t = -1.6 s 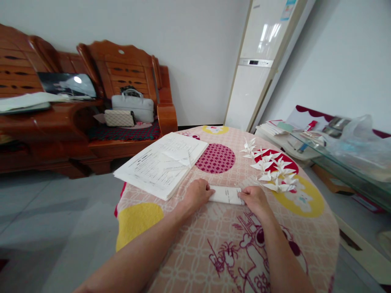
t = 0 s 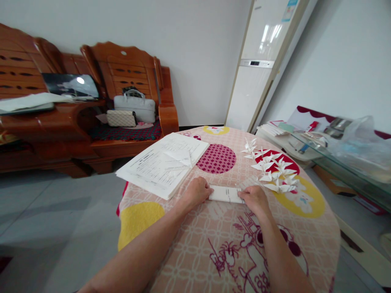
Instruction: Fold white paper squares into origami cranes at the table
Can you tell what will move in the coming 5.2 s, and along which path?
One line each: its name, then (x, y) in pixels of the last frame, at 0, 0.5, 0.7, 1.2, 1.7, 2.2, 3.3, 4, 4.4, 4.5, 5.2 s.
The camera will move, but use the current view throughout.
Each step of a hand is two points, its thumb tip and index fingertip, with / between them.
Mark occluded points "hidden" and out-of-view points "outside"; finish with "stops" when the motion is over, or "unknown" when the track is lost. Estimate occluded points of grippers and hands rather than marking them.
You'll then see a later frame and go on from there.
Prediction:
left hand: (211, 190)/(209, 197) (211, 190)/(209, 196) (210, 190)/(208, 197) (210, 190)/(216, 186) (221, 197)/(227, 198) (221, 199)/(227, 199) (221, 199)/(228, 195) (209, 199)/(220, 187) (214, 189)/(216, 180) (215, 191)/(218, 181) (220, 196)/(227, 179)
right hand: (240, 193)/(241, 199) (240, 193)/(241, 200) (240, 193)/(241, 200) (240, 193)/(241, 198) (241, 193)/(242, 197) (234, 197)/(233, 200) (233, 199)/(234, 199) (233, 199)/(234, 200) (236, 191)/(235, 192) (237, 189)/(234, 186) (245, 188)/(244, 187)

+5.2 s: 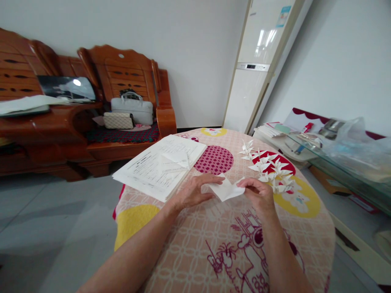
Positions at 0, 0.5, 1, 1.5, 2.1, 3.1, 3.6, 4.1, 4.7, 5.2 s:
white origami paper square: (226, 190) (228, 200) (228, 200) (222, 196) (222, 197) (222, 197) (223, 196) (226, 197) (222, 196) (225, 197)
left hand: (217, 197)/(224, 181) (216, 197)/(224, 197) (214, 205)/(218, 207) (210, 194)/(205, 200) (208, 195)/(205, 200) (209, 195)/(205, 201) (207, 194)/(215, 190) (211, 203)/(223, 204) (213, 209)/(225, 207) (213, 209)/(224, 208)
right hand: (241, 189)/(241, 188) (237, 197)/(231, 195) (237, 204)/(234, 206) (234, 195)/(239, 203) (235, 194)/(237, 201) (235, 193)/(237, 201) (235, 193)/(236, 201) (235, 193)/(237, 200) (229, 202)/(225, 204) (240, 205)/(238, 206)

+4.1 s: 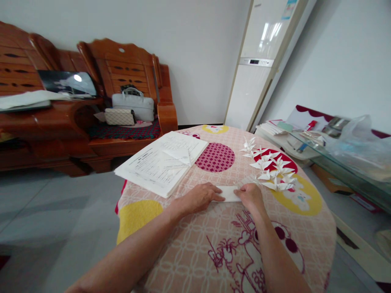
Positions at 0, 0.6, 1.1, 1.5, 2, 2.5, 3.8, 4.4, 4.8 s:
white origami paper square: (227, 194) (223, 193) (226, 195) (224, 193) (221, 194) (227, 187) (225, 180) (225, 188) (222, 184)
left hand: (212, 199)/(224, 201) (215, 205)/(226, 204) (214, 206)/(225, 205) (216, 206)/(225, 205) (200, 205)/(210, 208) (216, 190)/(220, 174) (221, 177)/(220, 182) (219, 180)/(217, 165) (217, 180)/(215, 172)
right hand: (236, 190)/(238, 197) (230, 199)/(226, 201) (241, 202)/(239, 203) (232, 197)/(231, 197) (230, 199)/(229, 198) (244, 181)/(243, 185) (238, 181)/(234, 172) (238, 183)/(239, 183) (238, 182)/(239, 173)

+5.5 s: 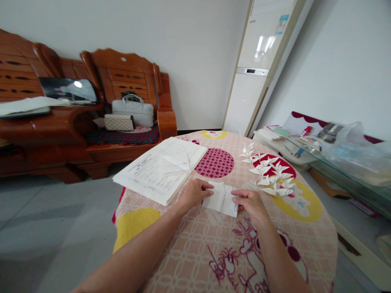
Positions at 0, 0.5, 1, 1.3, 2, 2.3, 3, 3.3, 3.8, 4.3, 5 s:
left hand: (212, 192)/(213, 188) (217, 192)/(221, 191) (217, 191)/(218, 193) (219, 190)/(219, 192) (219, 192)/(219, 193) (221, 191)/(220, 193) (220, 191)/(220, 193) (221, 191)/(222, 192) (227, 193)/(223, 193) stops
right hand: (233, 199)/(231, 192) (232, 195)/(230, 192) (231, 200)/(229, 193) (234, 199)/(232, 192) (232, 197)/(231, 193) (232, 194)/(232, 186) (231, 193)/(227, 194) (231, 193)/(227, 194) (231, 195)/(226, 197) (231, 197)/(227, 201) (231, 199)/(226, 201)

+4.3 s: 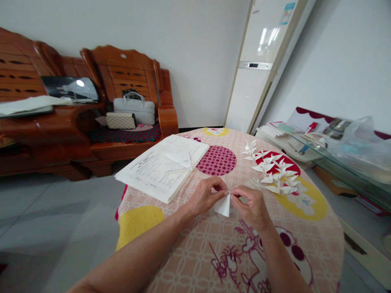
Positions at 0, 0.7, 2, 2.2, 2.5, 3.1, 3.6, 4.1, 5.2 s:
left hand: (228, 192)/(225, 193) (228, 191)/(224, 193) (229, 193)/(227, 191) (229, 193)/(227, 194) (223, 196)/(223, 195) (220, 201)/(226, 202) (225, 211)/(231, 213) (224, 226)/(233, 216) (220, 236)/(230, 218)
right hand: (233, 195)/(229, 199) (233, 197)/(228, 199) (233, 195)/(231, 198) (231, 196)/(230, 197) (228, 198)/(227, 194) (228, 197)/(228, 198) (236, 199)/(234, 201) (231, 200)/(225, 199) (223, 198)/(218, 195)

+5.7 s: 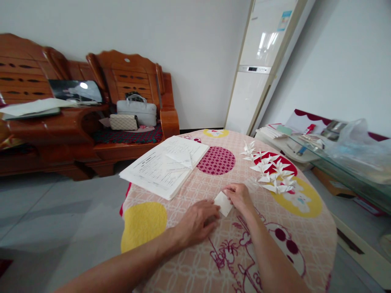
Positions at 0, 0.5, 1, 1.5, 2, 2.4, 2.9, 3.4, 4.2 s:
white origami paper square: (223, 203) (225, 205) (220, 201) (224, 195) (221, 197) (222, 201) (223, 202) (223, 200) (223, 199)
left hand: (215, 222)/(222, 213) (222, 200)/(222, 192) (225, 192)/(223, 187) (227, 193)/(224, 182) (220, 195)/(220, 179) (217, 197)/(222, 196) (221, 209)/(225, 204) (219, 205)/(224, 206) (219, 204)/(221, 207)
right hand: (225, 190)/(221, 191) (226, 191)/(224, 191) (227, 191)/(229, 196) (230, 191)/(234, 196) (230, 194)/(232, 200) (231, 198)/(229, 199) (235, 203)/(226, 202) (231, 206)/(226, 206) (229, 203)/(226, 209)

